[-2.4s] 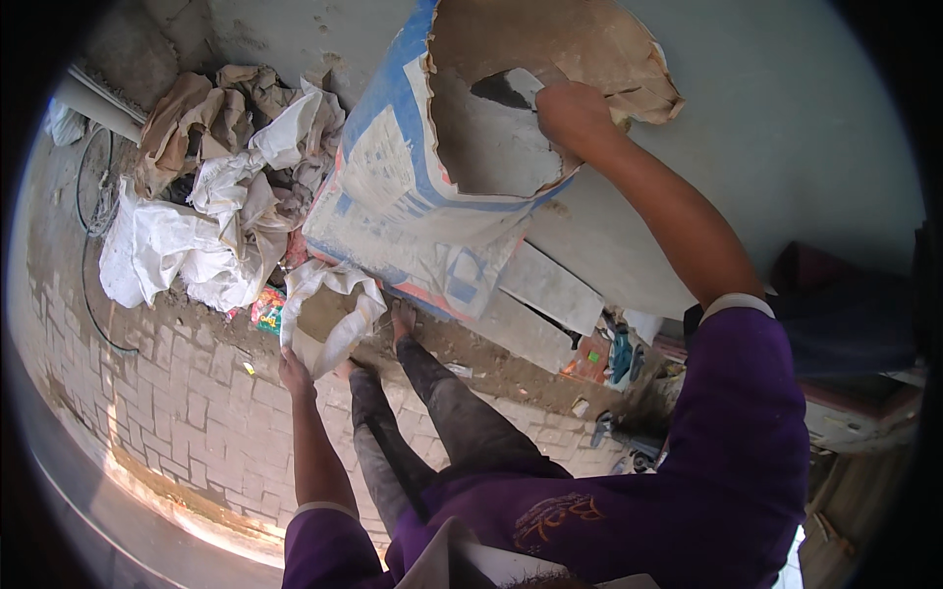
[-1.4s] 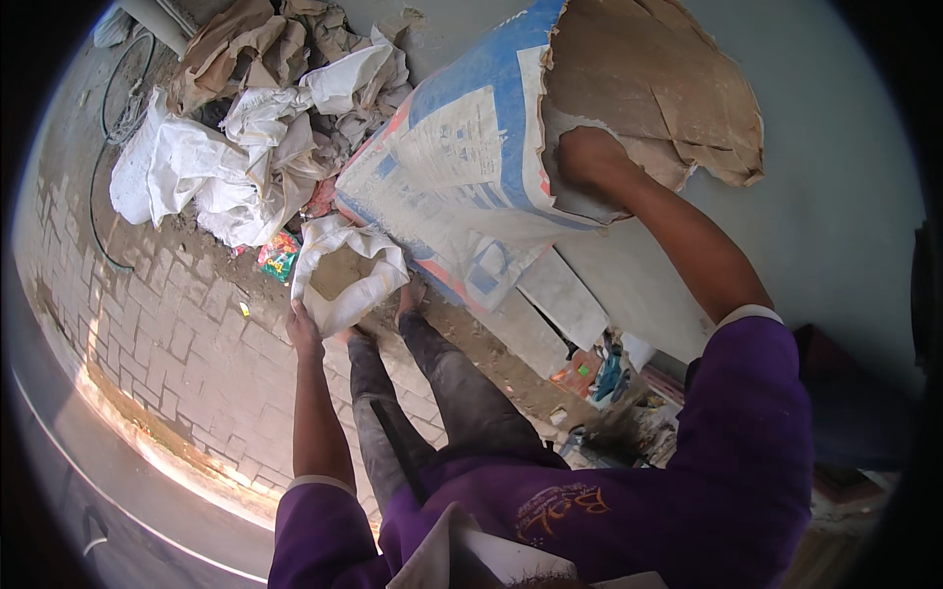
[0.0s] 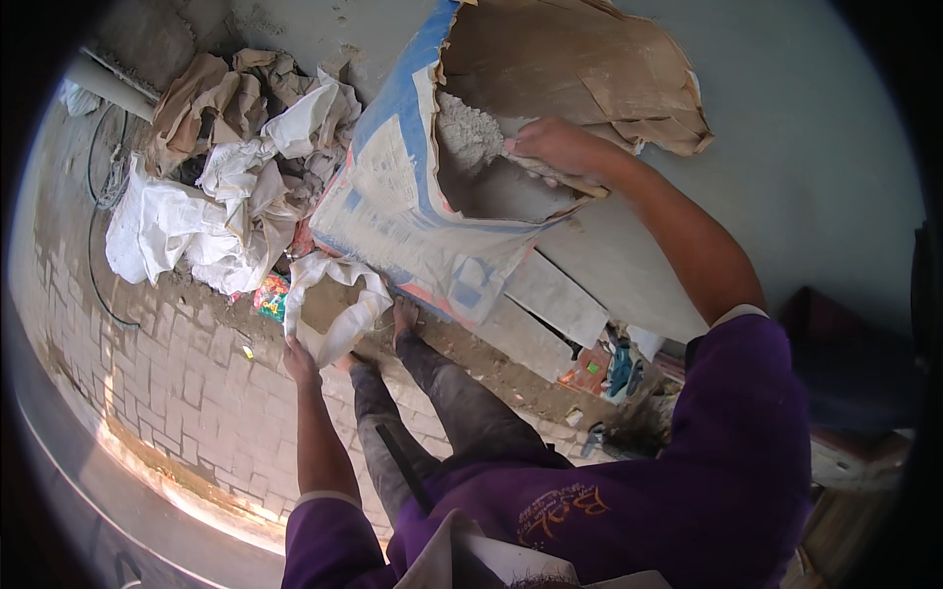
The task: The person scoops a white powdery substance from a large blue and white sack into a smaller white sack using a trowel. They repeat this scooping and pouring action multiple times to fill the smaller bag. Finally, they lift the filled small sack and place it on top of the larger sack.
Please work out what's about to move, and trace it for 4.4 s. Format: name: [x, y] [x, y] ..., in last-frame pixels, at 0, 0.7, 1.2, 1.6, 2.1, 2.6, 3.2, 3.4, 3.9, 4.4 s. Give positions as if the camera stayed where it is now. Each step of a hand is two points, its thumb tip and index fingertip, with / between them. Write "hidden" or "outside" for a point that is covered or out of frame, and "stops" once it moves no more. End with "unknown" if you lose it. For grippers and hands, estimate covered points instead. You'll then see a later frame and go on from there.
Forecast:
metal trowel with wooden handle: [479, 138] [535, 121] [559, 120] [540, 151] [384, 321] [340, 305] [364, 311] [428, 323] [541, 120] [521, 131]
right hand: [505, 145]/[525, 165] [592, 151]/[602, 174] [618, 155]/[624, 183] [622, 199]/[626, 223] [448, 326]/[462, 324] [366, 305]/[373, 302] [409, 333]/[420, 327] [521, 366]/[519, 341] [592, 153]/[592, 152] [563, 157]/[563, 158]

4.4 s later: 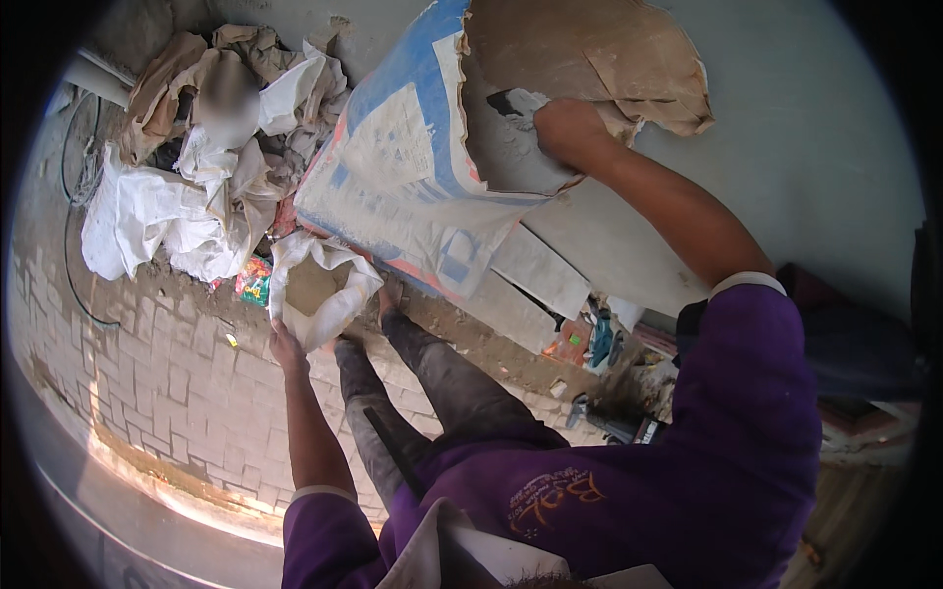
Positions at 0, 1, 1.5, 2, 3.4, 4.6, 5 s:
metal trowel with wooden handle: [519, 105] [537, 172] [530, 169] [482, 145] [570, 112] [347, 254] [325, 272]
left hand: [274, 318]/[281, 314] [273, 317]/[281, 311] [272, 318]/[280, 312] [269, 316]/[275, 311] [269, 315]/[276, 312] [280, 322]/[289, 322] [287, 284]/[270, 283]
right hand: [560, 132]/[559, 132] [519, 152]/[546, 157] [508, 155]/[534, 164] [500, 151]/[522, 163] [653, 162]/[657, 190] [353, 273]/[359, 269] [351, 293]/[355, 291]

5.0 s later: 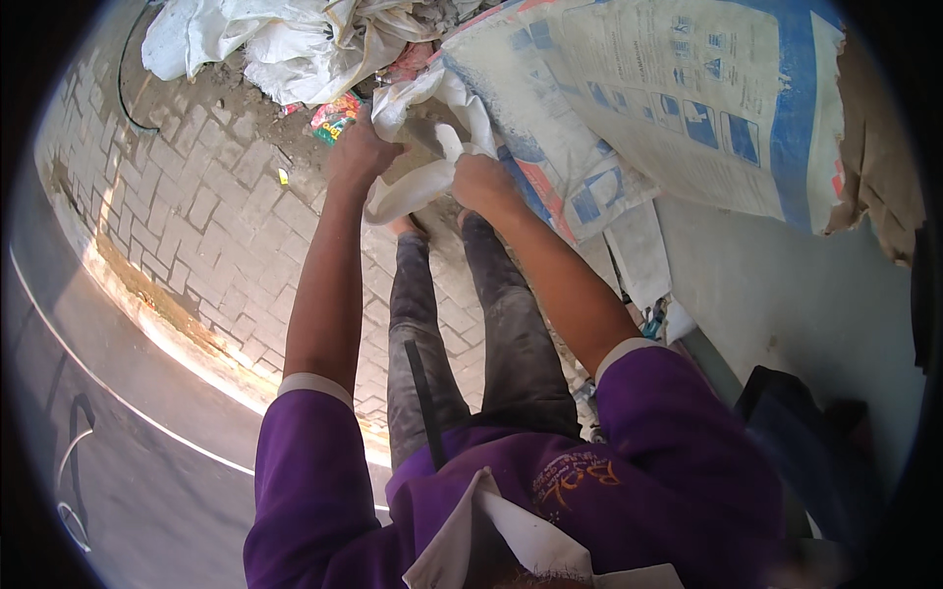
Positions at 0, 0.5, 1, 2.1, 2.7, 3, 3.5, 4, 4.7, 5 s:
metal trowel with wooden handle: [445, 140] [512, 146] [472, 106] [506, 87] [387, 135] [452, 117] [444, 129] [429, 115] [478, 165] [417, 123]
small white woven sack: [424, 144] [433, 152] [412, 177] [442, 166] [404, 172] [412, 180] [417, 187] [428, 166] [428, 171] [417, 172]
left hand: [394, 134]/[371, 125] [375, 145]/[372, 140] [355, 192]/[364, 190] [395, 188]/[374, 180] [327, 189]/[330, 194] [352, 188]/[359, 189] [353, 194]/[359, 198] [361, 137]/[373, 149] [404, 166]/[349, 175] [437, 216]/[422, 212]
right hand: [466, 178]/[470, 178] [518, 218]/[534, 198] [461, 165]/[478, 146] [505, 158]/[519, 148] [415, 209]/[417, 195] [468, 202]/[467, 188] [488, 201]/[490, 185] [445, 200]/[447, 178] [486, 238]/[493, 220] [457, 175]/[470, 156]

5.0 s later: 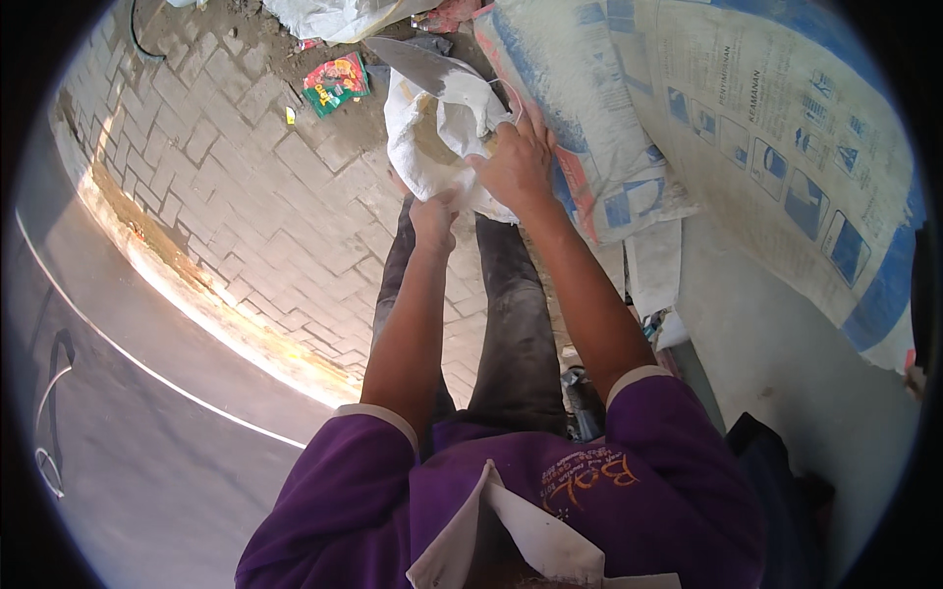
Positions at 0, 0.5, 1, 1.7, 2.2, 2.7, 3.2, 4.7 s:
metal trowel with wooden handle: [449, 81] [493, 37] [505, 123] [575, 115] [569, 92] [540, 55] [537, 82] [904, 317]
small white woven sack: [439, 135] [438, 159] [440, 159] [444, 146] [465, 130] [438, 131] [443, 151] [444, 147]
left hand: [452, 188]/[437, 179] [398, 232]/[389, 218] [428, 136]/[418, 125] [421, 133]/[399, 94] [454, 82]/[452, 55] [441, 201]/[449, 187] [384, 107]/[369, 91] [410, 210]/[383, 168]
right hand: [485, 149]/[506, 131] [499, 115]/[522, 109] [486, 189]/[517, 176] [533, 182]/[546, 163] [539, 172]/[554, 153] [527, 134]/[537, 121] [542, 165]/[551, 154] [849, 394]/[857, 381]

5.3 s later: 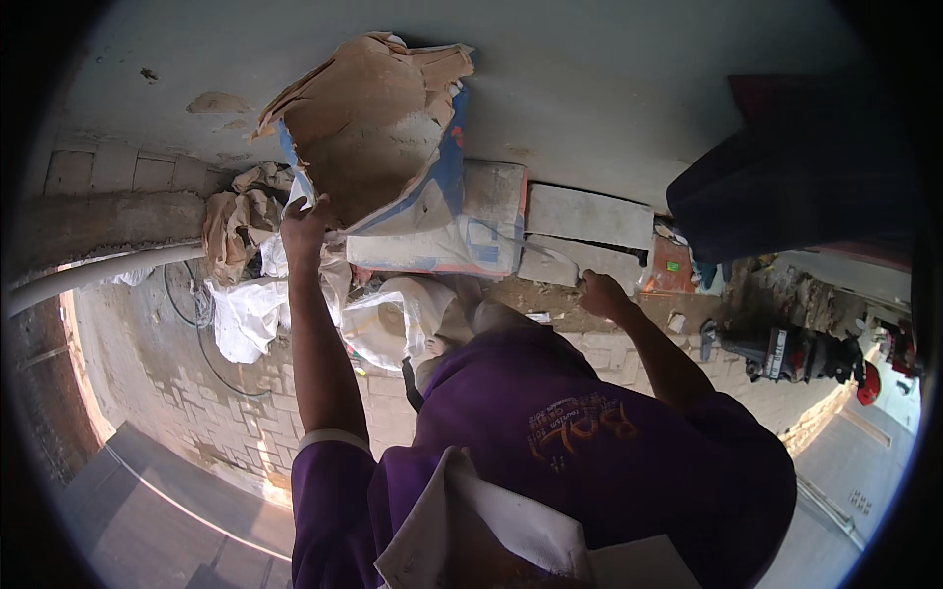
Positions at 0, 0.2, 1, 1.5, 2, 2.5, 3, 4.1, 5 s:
metal trowel with wooden handle: [542, 261] [530, 259] [425, 288] [335, 347] [304, 332] [364, 333] [496, 221] [484, 206] [484, 206]
large blue and white paper sack: [376, 155] [374, 152] [380, 174] [380, 174] [380, 174] [380, 174] [380, 174] [373, 159] [348, 173]
left hand: [324, 194]/[304, 199] [325, 200]/[311, 198] [323, 426]/[326, 422] [379, 385]/[396, 370] [354, 370]/[351, 367] [388, 372]/[385, 357] [416, 277]/[413, 277] [292, 136]/[290, 146] [254, 157]/[246, 166]
right hand: [580, 295]/[582, 281] [563, 300]/[565, 287] [433, 339]/[440, 333] [382, 396]/[382, 376] [461, 350]/[467, 328] [452, 288]/[464, 283] [486, 253]/[487, 260] [438, 120]/[451, 121] [405, 155]/[412, 140]

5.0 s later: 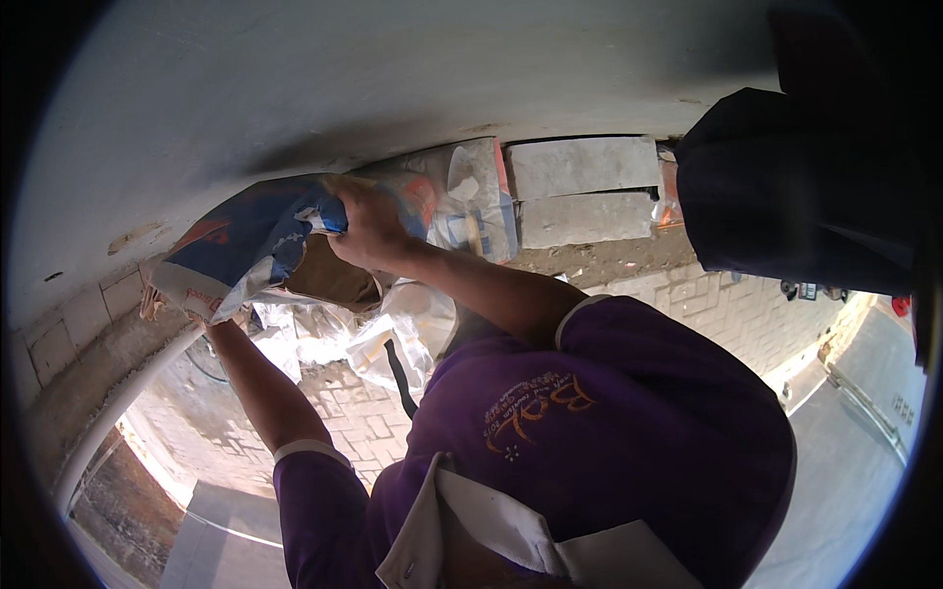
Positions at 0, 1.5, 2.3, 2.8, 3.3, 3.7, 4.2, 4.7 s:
large blue and white paper sack: [287, 243] [331, 280] [283, 285] [254, 250] [271, 250] [272, 258] [282, 294] [277, 269]
left hand: [196, 259]/[195, 265] [239, 324]/[238, 326] [197, 314]/[197, 316] [173, 268]/[172, 271] [224, 311]/[224, 310] [251, 316]/[244, 306] [294, 300]/[252, 285] [327, 304]/[324, 295]
right hand: [329, 217]/[330, 195] [455, 230]/[473, 238] [381, 244]/[400, 243] [316, 212]/[325, 208] [331, 184]/[324, 145] [275, 134]/[323, 114] [267, 234]/[281, 195] [359, 270]/[344, 243]

